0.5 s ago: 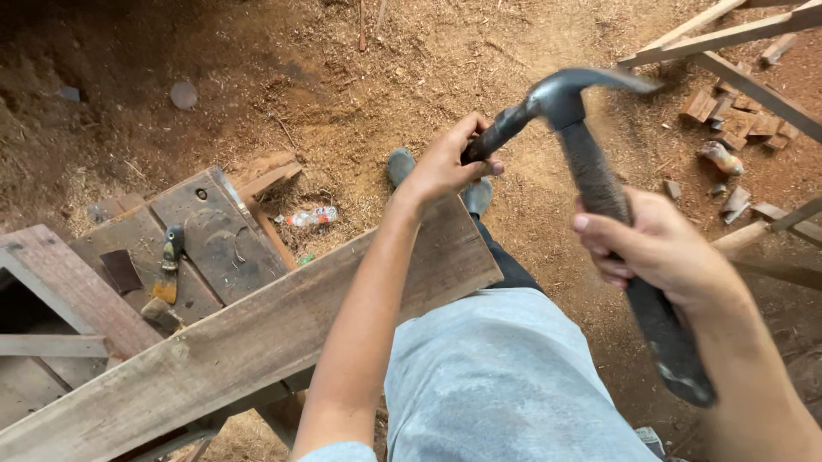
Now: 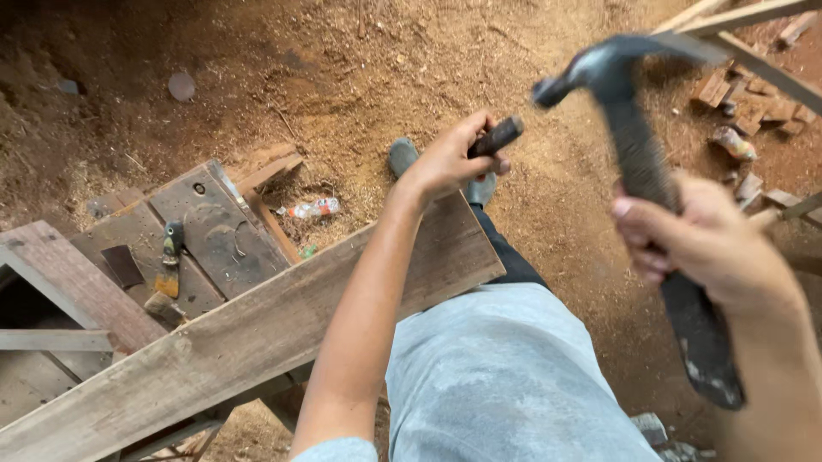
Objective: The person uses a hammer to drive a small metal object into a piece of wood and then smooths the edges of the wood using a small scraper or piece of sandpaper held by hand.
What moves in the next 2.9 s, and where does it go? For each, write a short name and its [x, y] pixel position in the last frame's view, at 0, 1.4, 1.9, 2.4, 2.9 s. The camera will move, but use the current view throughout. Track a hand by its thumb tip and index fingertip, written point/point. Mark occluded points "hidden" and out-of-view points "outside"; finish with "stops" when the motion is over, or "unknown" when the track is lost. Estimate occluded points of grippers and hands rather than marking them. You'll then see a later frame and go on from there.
black claw hammer: [649, 186] [644, 203] [674, 178] [592, 224] [614, 187]
dark-handled chisel: [484, 146] [486, 153] [486, 159] [468, 159] [474, 158]
left hand: [499, 162]/[497, 145] [508, 177]/[494, 153] [514, 188]/[497, 160] [495, 150]/[491, 160] [498, 146]/[499, 154]
right hand: [606, 215]/[622, 217] [606, 224]/[617, 229] [676, 191]/[633, 173] [577, 195]/[569, 207] [592, 167]/[585, 178]

